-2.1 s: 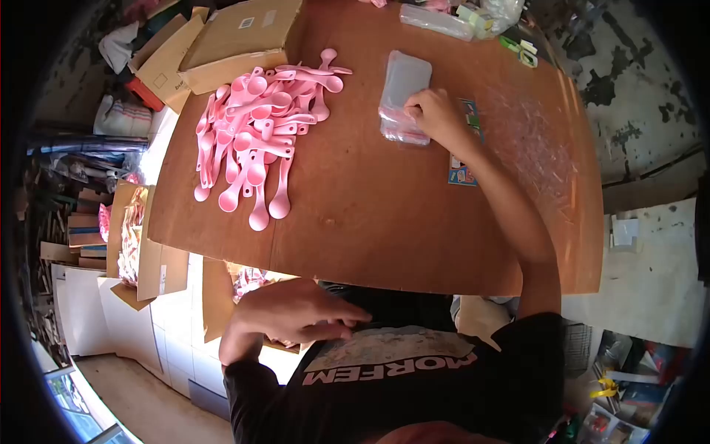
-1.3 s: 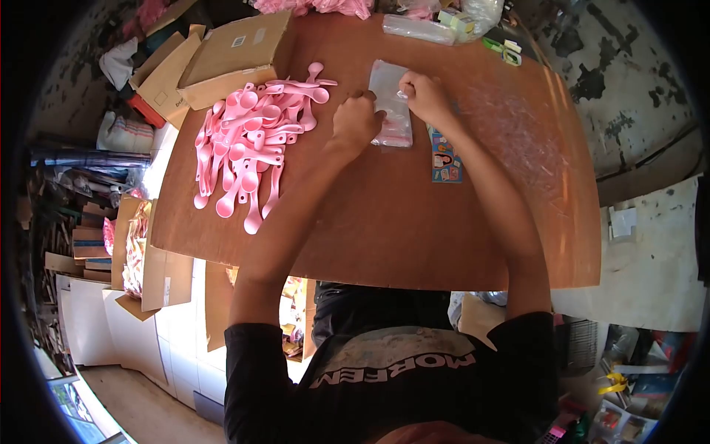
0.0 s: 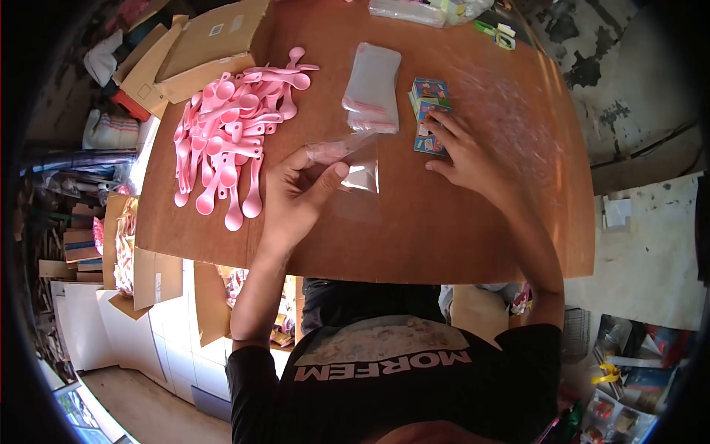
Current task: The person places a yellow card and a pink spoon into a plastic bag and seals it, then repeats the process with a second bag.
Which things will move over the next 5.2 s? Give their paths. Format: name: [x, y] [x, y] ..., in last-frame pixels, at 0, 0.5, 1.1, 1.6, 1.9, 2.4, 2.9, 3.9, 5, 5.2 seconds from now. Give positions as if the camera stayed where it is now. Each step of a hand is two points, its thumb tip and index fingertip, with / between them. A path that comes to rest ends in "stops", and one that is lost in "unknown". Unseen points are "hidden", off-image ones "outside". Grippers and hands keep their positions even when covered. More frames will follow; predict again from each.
clear plastic bag: [353, 175] [347, 171] [379, 185] [371, 202] [373, 199] [372, 208] [367, 196] [227, 223] [280, 195] [297, 193]
blue printed card with yellow back: [429, 133] [436, 124] [408, 123] [387, 183] [376, 200] [372, 209] [370, 197] [207, 218] [249, 189] [268, 182]
pink plastic spoon: [286, 78] [286, 78] [286, 78] [286, 78] [286, 78] [286, 78] [286, 78] [276, 78] [378, 215] [379, 212]
left hand: [344, 169]/[344, 152] [341, 163]/[338, 140] [367, 190]/[371, 165] [374, 192]/[379, 170] [379, 192]/[380, 170] [383, 198]/[381, 168] [392, 216]/[394, 172] [197, 209]/[200, 188] [258, 183]/[245, 157] [279, 175]/[264, 149]
right hand: [432, 162]/[430, 121] [461, 127]/[462, 119] [443, 120]/[439, 110] [410, 169]/[410, 165] [394, 184]/[391, 171] [396, 204]/[385, 187] [393, 200]/[382, 187] [294, 74]/[289, 64] [419, 229]/[416, 215] [421, 232]/[420, 216]

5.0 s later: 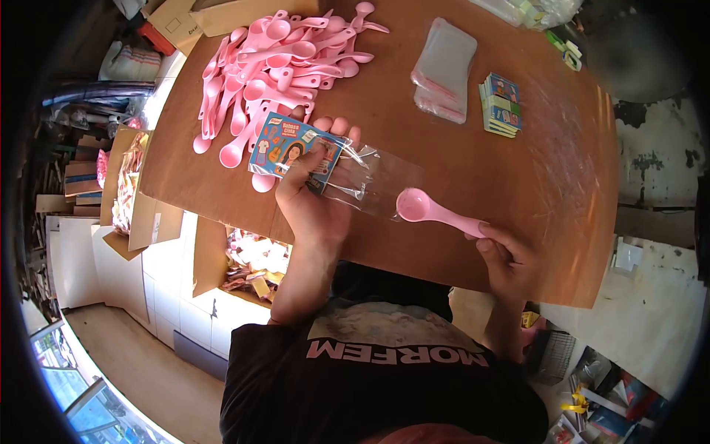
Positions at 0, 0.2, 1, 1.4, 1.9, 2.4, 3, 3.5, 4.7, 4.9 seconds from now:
clear plastic bag: [338, 169] [361, 171] [413, 194] [499, 231] [483, 223] [467, 244] [478, 253] [463, 212] [447, 197] [441, 209]
blue printed card with yellow back: [297, 152] [327, 149] [378, 171] [465, 210] [453, 224] [450, 267] hidden hidden [429, 219] [433, 231]
pink plastic spoon: [440, 214] [445, 212] [418, 195] [497, 224] [487, 235] [472, 259] [473, 270] [475, 224] [462, 199] [460, 208]
thin clear adhesive liner strip: hidden hidden hidden hidden hidden hidden [492, 239] [570, 135] hidden hidden
left hand: [316, 149]/[300, 113] [347, 147]/[328, 108] [416, 181]/[399, 136] [443, 230]/[495, 243] [467, 210]/[463, 172] [469, 209]/[474, 195] [465, 227]/[481, 212] [445, 197]/[447, 175] [447, 218]/[440, 161] [436, 214]/[434, 171]
right hand: [479, 240]/[480, 225] [479, 243]/[485, 227] [455, 234]/[464, 214] [528, 241]/[543, 235] [493, 210]/[497, 200] [499, 213]/[508, 205] [513, 229]/[526, 225] [571, 141]/[575, 135] [471, 205]/[466, 181] [471, 200]/[465, 187]

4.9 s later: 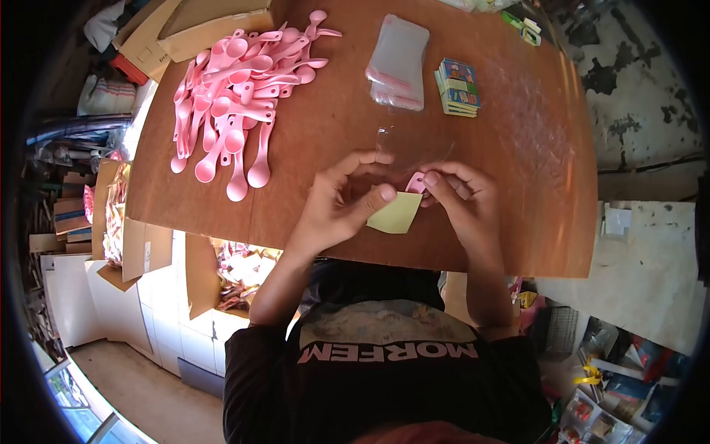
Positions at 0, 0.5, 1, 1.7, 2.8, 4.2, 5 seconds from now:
clear plastic bag: [399, 189] [388, 198] [384, 208] [378, 215] [300, 290] hidden hidden
blue printed card with yellow back: [395, 211] [385, 213] [383, 218] [375, 224] [294, 295] hidden hidden
pink plastic spoon: [416, 184] [407, 182] [404, 189] [398, 196] [319, 278] hidden hidden
left hand: [394, 194]/[387, 153] [371, 173]/[373, 164] [361, 182]/[367, 170] [350, 188]/[365, 182] [299, 288]/[298, 268] [317, 432]/[352, 417] [395, 126]/[399, 99]
right hand: [428, 176]/[421, 165] [422, 178]/[415, 166] [419, 186]/[413, 178] [415, 201]/[407, 190] [422, 230]/[420, 195] [420, 68]/[417, 70] [424, 86]/[420, 78]

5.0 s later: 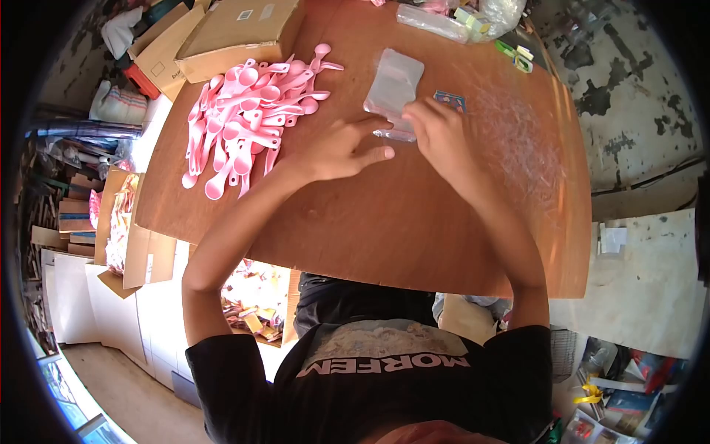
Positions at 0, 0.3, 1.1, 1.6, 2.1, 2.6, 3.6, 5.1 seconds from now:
clear plastic bag: [393, 89] [366, 177] [341, 195] [347, 186] [342, 189] [347, 190] [377, 203] [332, 201]
blue printed card with yellow back: hidden [451, 115] [451, 132] [420, 199] [407, 201] [385, 210] [370, 195] [320, 198]
left hand: [387, 155]/[391, 130] [362, 173]/[384, 182] [337, 187]/[342, 170] [345, 184]/[348, 166] [345, 183]/[339, 163] [359, 189]/[351, 166] [380, 208]/[386, 199] [322, 190]/[311, 168]
right hand: [412, 118]/[409, 111] [398, 214]/[393, 205] [469, 153]/[468, 147] [447, 212]/[456, 195] [428, 222]/[441, 205] [403, 230]/[420, 213] [400, 226]/[410, 212] [367, 225]/[370, 210]

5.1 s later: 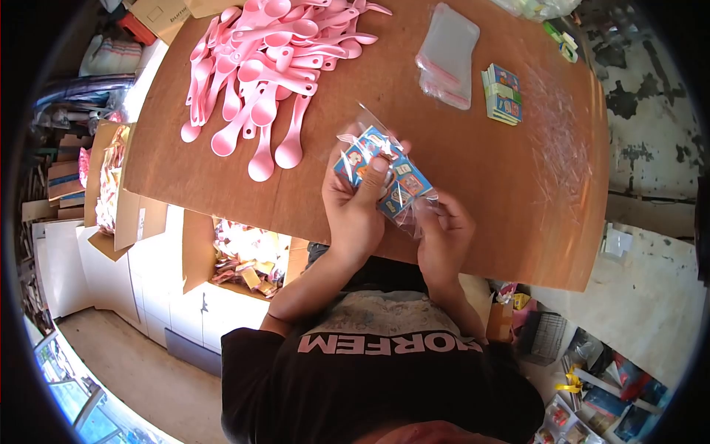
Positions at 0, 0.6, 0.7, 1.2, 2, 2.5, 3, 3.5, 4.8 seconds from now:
clear plastic bag: [385, 172] [382, 171] [383, 172] [379, 170] [399, 185] [353, 201] [311, 193] [309, 176] [402, 171]
blue printed card with yellow back: [383, 172] [384, 169] [385, 170] [385, 176] [390, 171] [320, 159] [269, 169] [263, 156] [375, 139]
pink plastic spoon: [337, 50] [337, 50] [337, 50] [337, 50] [337, 50] [337, 50] [315, 39] [451, 105] [427, 195]
left hand: [383, 161]/[364, 128] [376, 153]/[371, 122] [378, 154]/[372, 121] [381, 162]/[375, 133] [418, 194]/[420, 162] [322, 164]/[343, 127] [283, 165]/[287, 133] [276, 145]/[292, 125] [401, 142]/[389, 111]
right hand: [420, 203]/[423, 186] [419, 214]/[426, 183] [422, 213]/[432, 181] [414, 205]/[420, 179] [414, 203]/[415, 196] [424, 265]/[428, 270] [312, 42]/[322, 34] [500, 131]/[486, 113] [471, 239]/[471, 224]

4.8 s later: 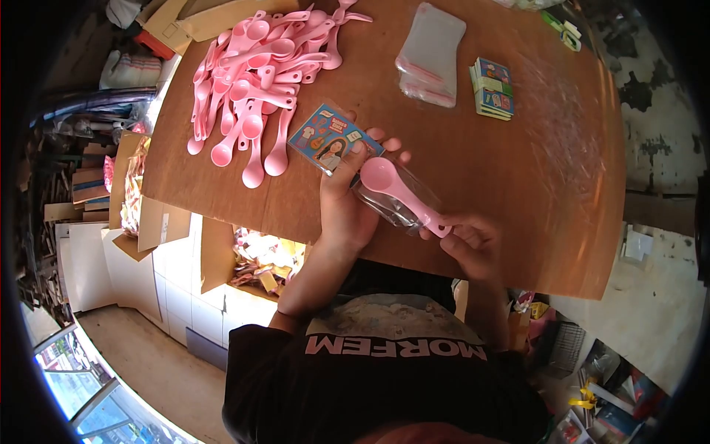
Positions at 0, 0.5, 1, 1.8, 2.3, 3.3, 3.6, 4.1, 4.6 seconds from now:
clear plastic bag: [364, 172] [428, 190] [457, 168] [444, 232] [450, 241] [432, 214] [429, 188] [450, 196] [426, 185]
blue printed card with yellow back: [335, 144] [416, 177] hidden hidden [426, 269] [419, 241] [433, 230] [460, 210] [417, 207]
pink plastic spoon: [404, 196] [435, 177] [460, 169] [433, 248] [440, 258] [437, 226] [427, 191] [463, 201] [444, 193]
thin clear adhesive liner strip: hidden hidden hidden hidden [465, 220] [650, 226] [583, 123] hidden hidden
left hand: [355, 145]/[351, 116] [385, 148]/[445, 162] [437, 185]/[415, 127] [436, 205]/[444, 186] [444, 225]/[464, 204] [402, 202]/[414, 165] [407, 175]/[411, 152] [437, 225]/[416, 127] [431, 206]/[424, 150]
right hand: [445, 240]/[441, 224] [459, 204]/[463, 194] [476, 163]/[477, 159] [468, 196]/[468, 185] [486, 208]/[487, 198] [679, 214]/[671, 213] [582, 118]/[588, 113] [485, 185]/[491, 175] [455, 196]/[458, 155]

